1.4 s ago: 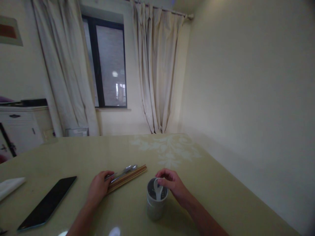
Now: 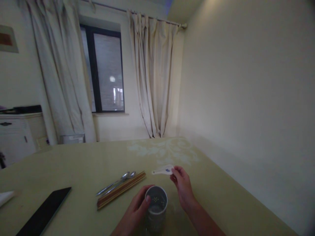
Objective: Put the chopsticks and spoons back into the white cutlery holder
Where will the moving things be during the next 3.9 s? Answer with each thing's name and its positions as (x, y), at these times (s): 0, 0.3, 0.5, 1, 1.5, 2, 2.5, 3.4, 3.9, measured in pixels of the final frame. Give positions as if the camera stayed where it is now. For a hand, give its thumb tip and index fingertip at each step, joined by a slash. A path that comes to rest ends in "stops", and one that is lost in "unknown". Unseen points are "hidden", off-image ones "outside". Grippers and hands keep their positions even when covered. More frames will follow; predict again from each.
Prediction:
white ceramic soup spoon: (164, 171) (154, 178) (151, 183) (147, 186) (108, 176) (111, 179) (113, 179) (108, 181) (108, 181)
wooden chopstick: (123, 191) (123, 191) (123, 191) (123, 191) (123, 191) (123, 191) (123, 191) (128, 192) (171, 165)
left hand: (149, 196)/(155, 188) (140, 191)/(152, 185) (133, 187)/(143, 183) (142, 195)/(150, 191) (101, 180)/(106, 179) (103, 182)/(109, 180) (110, 180)/(114, 177) (133, 190)/(135, 193) (131, 183)/(133, 184)
right hand: (171, 168)/(172, 169) (161, 176)/(165, 176) (158, 180)/(162, 180) (154, 185)/(158, 185) (159, 177)/(159, 182) (163, 173)/(162, 180) (163, 169)/(163, 179) (156, 172)/(156, 181) (183, 158)/(179, 158)

